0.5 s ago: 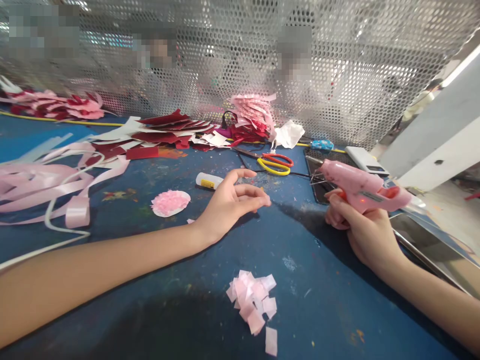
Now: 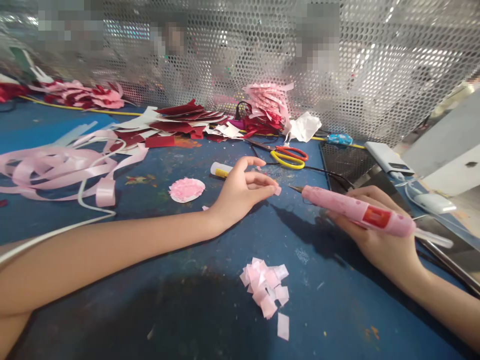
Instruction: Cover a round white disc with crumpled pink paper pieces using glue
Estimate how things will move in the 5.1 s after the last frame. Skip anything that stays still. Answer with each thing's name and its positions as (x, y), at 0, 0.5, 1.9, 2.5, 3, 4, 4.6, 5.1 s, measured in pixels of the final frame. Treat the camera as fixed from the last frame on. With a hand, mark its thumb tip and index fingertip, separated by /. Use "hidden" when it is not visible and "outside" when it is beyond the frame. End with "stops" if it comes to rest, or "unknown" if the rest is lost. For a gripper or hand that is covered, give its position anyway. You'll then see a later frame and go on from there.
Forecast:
pink hot glue gun: (357, 210) (348, 218) (334, 186) stops
small pink paper square: (277, 190) (280, 195) (281, 196) (306, 233) (305, 231) (311, 233) (309, 243) (309, 252)
left hand: (281, 189)/(264, 168) (283, 194)/(266, 170) (282, 197)/(268, 172) (308, 233)/(291, 197) (309, 234)/(291, 199) (307, 233)/(300, 209) (298, 243)/(310, 223) (299, 250)/(312, 238)
right hand: (332, 213)/(343, 218) (330, 217)/(338, 223) (362, 194)/(395, 188) (314, 237)/(308, 231) (315, 236)/(310, 236) (318, 237)/(314, 240) (314, 248)/(314, 254) (313, 256)/(316, 266)

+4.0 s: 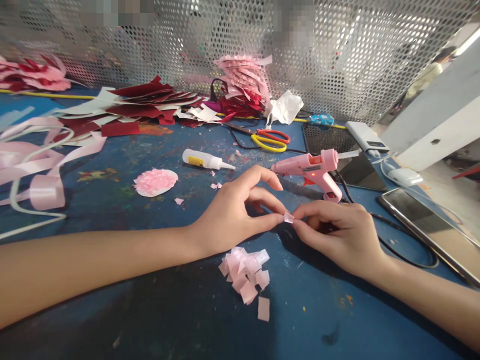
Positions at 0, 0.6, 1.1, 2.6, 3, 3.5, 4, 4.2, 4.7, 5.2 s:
small pink paper square: (289, 218) (287, 229) (287, 237) hidden hidden hidden hidden hidden hidden hidden
small pink paper square: (262, 257) (262, 257) (262, 257) (262, 257) (262, 257) (262, 257) (262, 257) (262, 257) (266, 265) (281, 234)
left hand: (285, 218)/(277, 195) (277, 230)/(287, 208) (278, 236)/(289, 224) (296, 230)/(308, 218) (247, 195)/(249, 196) (236, 192)/(243, 179) (241, 196)/(256, 195) (246, 206)/(259, 211) (247, 205)/(255, 205) (243, 207)/(266, 207)
right hand: (296, 221)/(293, 225) (293, 233)/(293, 238) (292, 241)/(295, 250) (295, 220)/(305, 230) (287, 232)/(304, 242) (288, 232)/(306, 245) (283, 252)/(276, 246) (279, 265)/(258, 262) (275, 264)/(272, 271) (293, 224)/(293, 237)

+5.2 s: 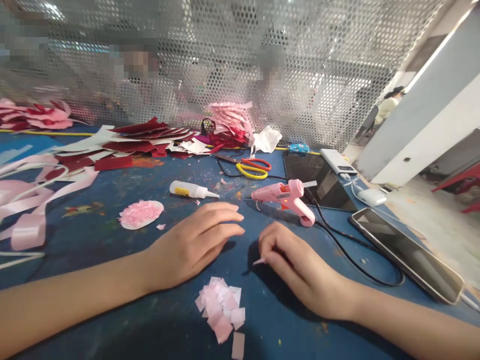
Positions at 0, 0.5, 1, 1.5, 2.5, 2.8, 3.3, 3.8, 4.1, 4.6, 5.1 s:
pink hot glue gun: (283, 194) (283, 194) (283, 194) (319, 196) (342, 241) (332, 270) (321, 290) (319, 289) (318, 288) (311, 274) (280, 194)
small pink paper square: (259, 262) (270, 229) (261, 236) (263, 239) (259, 229) (257, 224) (260, 228) (261, 231) (262, 232) (260, 232) (263, 240)
left hand: (225, 237)/(246, 235) (267, 229)/(266, 211) (263, 233)/(253, 212) (264, 237)/(253, 209) (260, 226)/(249, 205) (259, 222)/(244, 204) (258, 227)/(246, 206) (260, 230)/(247, 210) (260, 230)/(245, 213) (261, 231)/(243, 214) (263, 241)/(243, 220)
right hand: (269, 252)/(269, 265) (273, 224)/(272, 236) (299, 205)/(314, 196) (302, 202)/(307, 199) (321, 248)/(316, 236) (328, 265)/(316, 249) (326, 273)/(314, 275) (322, 273)/(320, 284) (322, 273)/(316, 278) (318, 261)/(316, 271) (269, 205)/(278, 193)

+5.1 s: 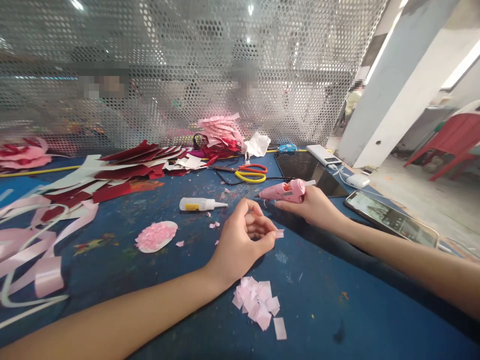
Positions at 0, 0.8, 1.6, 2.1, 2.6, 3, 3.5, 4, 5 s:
small pink paper square: (280, 234) (282, 236) (283, 238) (285, 235) (285, 237) (286, 244) hidden hidden hidden
left hand: (280, 234)/(259, 220) (283, 235)/(261, 218) (284, 237)/(264, 220) (284, 235)/(269, 219) (283, 238)/(270, 221) (278, 244)/(278, 230) (279, 256)/(289, 246) (282, 259)/(294, 240) (226, 217)/(235, 221)
right hand: (277, 204)/(281, 192) (290, 240)/(285, 239) (290, 241)/(285, 241) (292, 236)/(289, 238) (291, 239)/(290, 244) (290, 244)/(291, 249) (294, 255)/(299, 265) (295, 261)/(301, 271) (289, 254)/(317, 260)

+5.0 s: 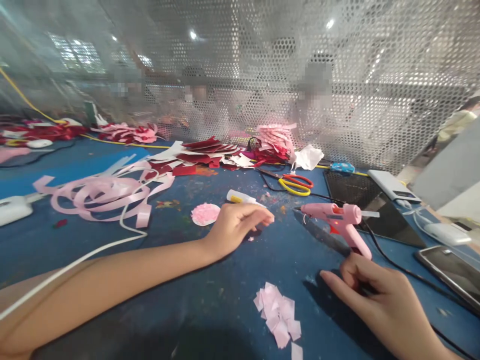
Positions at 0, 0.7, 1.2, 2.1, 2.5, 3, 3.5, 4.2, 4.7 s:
pink hot glue gun: (336, 216) (336, 216) (336, 216) (378, 233) (374, 270) (346, 294) (340, 293) (351, 241) (337, 223)
small pink paper square: hidden hidden hidden (279, 243) (275, 235) (276, 237) (276, 239) (276, 239) (277, 244)
left hand: (269, 214)/(274, 221) (277, 267)/(290, 260) (287, 313)/(302, 323) (283, 247)/(284, 247) (279, 235)/(279, 234) (279, 237)/(277, 237) (278, 238)/(278, 239) (280, 238)/(278, 240) (282, 244)/(279, 244)
right hand: (323, 276)/(358, 299) (323, 278)/(355, 300) (374, 240)/(386, 232) (351, 238)/(348, 235) (346, 264)/(339, 242) (343, 283)/(332, 280) (342, 276)/(338, 288) (334, 245)/(345, 229) (343, 258)/(338, 238)

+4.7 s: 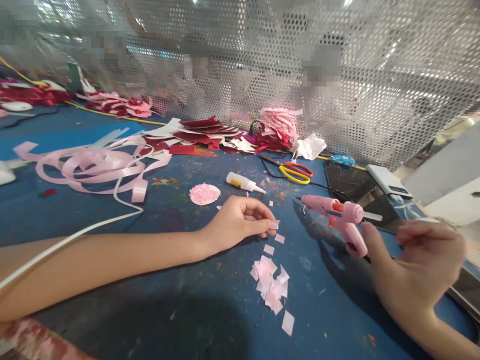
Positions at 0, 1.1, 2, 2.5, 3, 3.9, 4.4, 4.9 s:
small pink paper square: (275, 225) (280, 238) (282, 238) (284, 237) (283, 240) hidden hidden (289, 234)
left hand: (279, 225)/(276, 225) (281, 240)/(280, 240) (276, 241)/(282, 234) (278, 240)/(283, 218) (276, 244)/(273, 224) (274, 256)/(273, 268) (277, 261)/(273, 270) (282, 242)/(304, 231)
right hand: (338, 240)/(334, 223) (288, 243)/(282, 244) (290, 242)/(285, 245) (289, 243)/(286, 246) (289, 249)/(284, 250) (285, 263)/(290, 278) (284, 265)/(292, 282) (293, 239)/(295, 248)

